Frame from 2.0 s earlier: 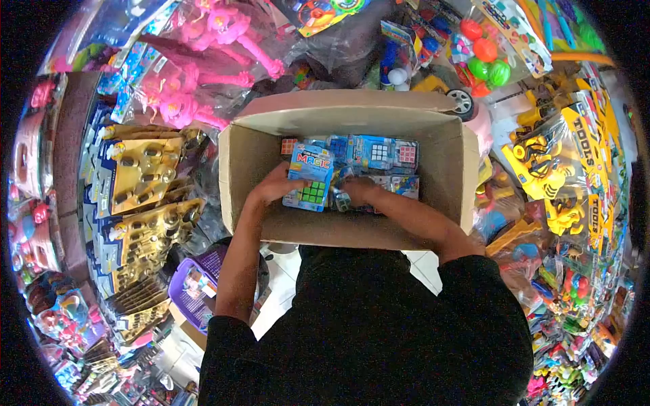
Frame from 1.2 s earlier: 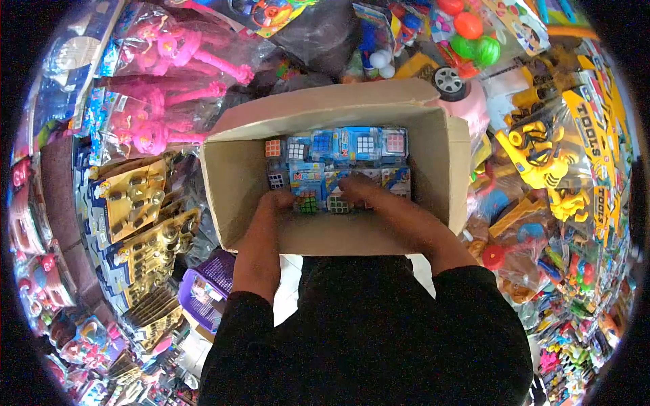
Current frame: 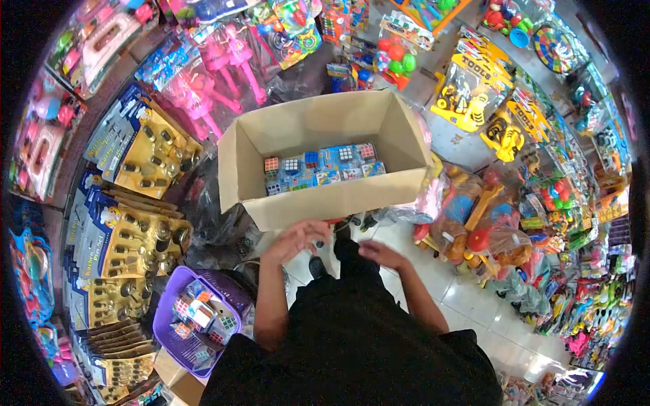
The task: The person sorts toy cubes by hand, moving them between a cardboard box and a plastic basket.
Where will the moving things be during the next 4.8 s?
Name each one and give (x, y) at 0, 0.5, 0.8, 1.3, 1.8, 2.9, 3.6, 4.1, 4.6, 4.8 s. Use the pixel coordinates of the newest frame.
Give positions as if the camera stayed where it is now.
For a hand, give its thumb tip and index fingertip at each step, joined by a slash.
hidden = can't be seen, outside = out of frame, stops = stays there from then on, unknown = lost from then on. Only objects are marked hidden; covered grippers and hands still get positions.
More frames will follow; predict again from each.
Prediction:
white cube in blister pack: hidden hidden hidden hidden hidden (195, 363) (165, 360) (169, 370) (165, 363) (171, 354)
black cube in blue card pack: hidden hidden hidden hidden hidden hidden hidden (197, 351) (185, 346) (192, 337)
left hand: (307, 231)/(326, 224) (321, 296)/(319, 295) (322, 319)/(322, 322) (310, 347)/(306, 343) (296, 360)/(290, 356) (194, 371)/(191, 368) (182, 372)/(157, 365) (172, 375)/(165, 370) (168, 376)/(168, 364) (169, 368)/(173, 355)
right hand: (361, 251)/(359, 244) (363, 304)/(361, 298) (370, 325)/(365, 320) (364, 335)/(360, 333) (336, 342)/(333, 333) (200, 370)/(197, 359) (164, 359)/(165, 355) (195, 351)/(200, 341) (189, 348)/(190, 340) (190, 330)/(191, 322)

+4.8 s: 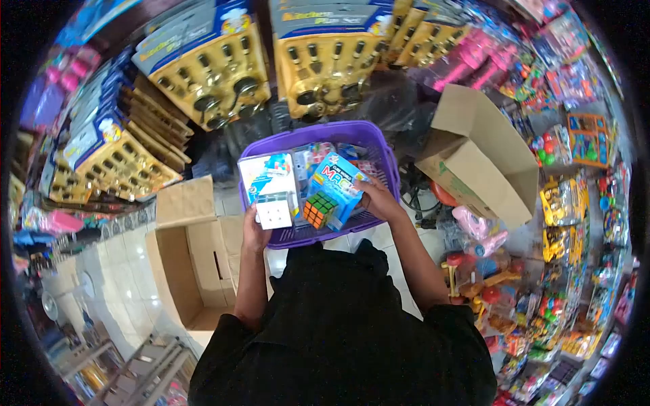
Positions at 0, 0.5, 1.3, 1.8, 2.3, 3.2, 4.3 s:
white cube in blister pack: (269, 190) (394, 210) (479, 246) (482, 224) (495, 171) (518, 139) (509, 144)
black cube in blue card pack: (333, 191) (438, 225) (498, 257) (503, 245) (515, 192) (527, 155) (503, 170)
left hand: (248, 205)/(266, 193) (369, 202)/(392, 205) (474, 235)/(477, 239) (476, 215)/(481, 220) (484, 158)/(490, 164) (509, 134)/(512, 138) (506, 144)/(503, 146)
right hand: (355, 183)/(347, 176) (457, 215)/(448, 210) (490, 274)/(494, 263) (497, 263)/(501, 251) (512, 207)/(518, 193) (526, 169)/(529, 161) (501, 171)/(501, 165)

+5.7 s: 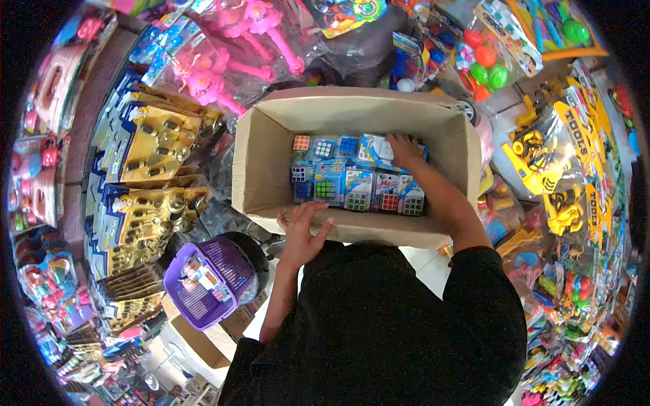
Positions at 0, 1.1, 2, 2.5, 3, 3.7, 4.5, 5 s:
white cube in blister pack: hidden (205, 277) (205, 277) (205, 277) (205, 277) (209, 282) (203, 290) (179, 290)
left hand: (330, 221)/(325, 207) (318, 283)/(318, 279) (298, 334)/(298, 326) (255, 337)/(258, 334) (194, 298)/(196, 287) (203, 292)/(206, 284) (193, 297)/(199, 289) (172, 301)/(176, 293)
right hand: (395, 163)/(389, 138) (327, 288)/(341, 280) (313, 338)/(309, 335) (279, 335)/(281, 326) (201, 310)/(202, 297) (203, 290)/(211, 276) (190, 278)/(190, 273) (191, 278)/(193, 277)

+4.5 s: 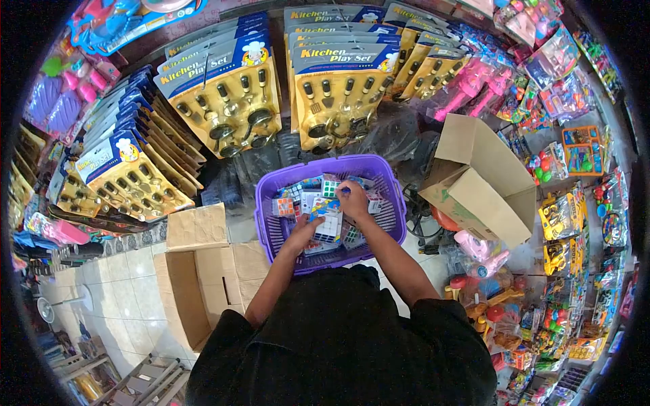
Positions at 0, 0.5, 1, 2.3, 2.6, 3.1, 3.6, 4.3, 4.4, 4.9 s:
white cube in blister pack: (326, 219) (305, 199) (392, 213) (482, 189) (484, 152) (503, 152) (507, 165) (469, 170) (467, 170) (471, 174)
loose white puzzle cube: (331, 188) (345, 194) hidden (496, 248) (509, 212) (521, 189) (508, 194) (495, 195) stops
left hand: (322, 217)/(318, 216) (293, 204)/(301, 199) (380, 210)/(388, 208) (474, 188)/(477, 187) (477, 151)/(476, 150) (500, 154)/(494, 148) (505, 167)/(496, 165) (469, 171)/(455, 171) (466, 172)/(456, 176) (471, 176)/(465, 184)
right hand: (336, 192)/(340, 187) (361, 189)/(360, 191) (412, 233)/(415, 235) (501, 251)/(496, 240) (514, 219)/(509, 208) (523, 194)/(521, 186) (507, 204)/(506, 189) (496, 201)/(495, 190) (499, 201)/(497, 187) (494, 205)/(495, 193)

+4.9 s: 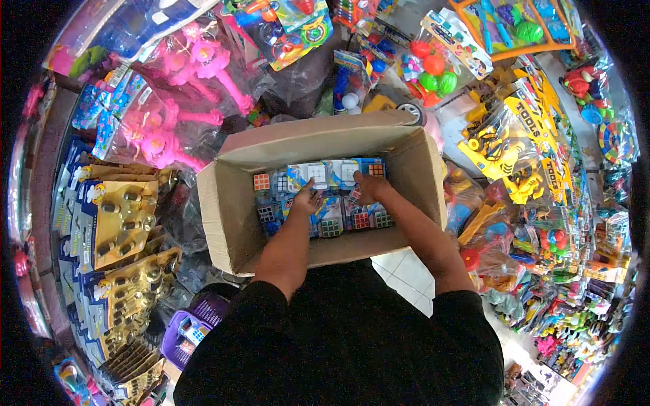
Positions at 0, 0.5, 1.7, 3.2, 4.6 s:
loose white puzzle cube: (353, 196) (350, 192) hidden (341, 174) (341, 174)
left hand: (310, 176)/(316, 184) (320, 178)/(321, 191) (248, 253)/(226, 240) (321, 303)/(316, 294) (312, 345)/(306, 340)
right hand: (360, 206)/(358, 178) (357, 200)/(351, 175) (284, 189)/(273, 167) (370, 284)/(373, 273) (336, 347)/(333, 339)

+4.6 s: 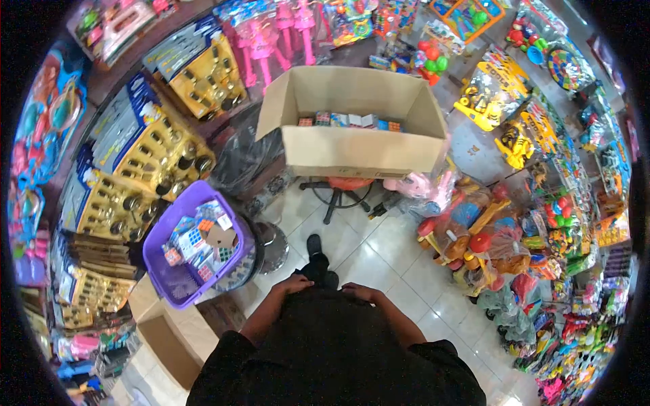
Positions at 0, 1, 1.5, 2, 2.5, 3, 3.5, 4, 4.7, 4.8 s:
cube in white Magic pack: (191, 241) (191, 241) (191, 241) (188, 246) (191, 245) (187, 247) (179, 244) (163, 256) (159, 275) (159, 274)
left hand: (315, 284)/(309, 284) (261, 311)/(259, 305) (173, 272)/(173, 270) (184, 266)/(178, 258) (188, 268)/(178, 261) (179, 268)/(170, 255) (173, 264)/(156, 255) (163, 272)/(158, 266) (158, 288)/(154, 283) (158, 287)/(154, 283)
right hand: (342, 290)/(339, 287) (298, 300)/(302, 296) (193, 261)/(194, 256) (200, 260)/(193, 238) (202, 260)/(199, 240) (198, 261)/(191, 239) (181, 249)/(184, 245) (179, 245)/(183, 248) (192, 261)/(186, 246) (193, 262)/(187, 246)

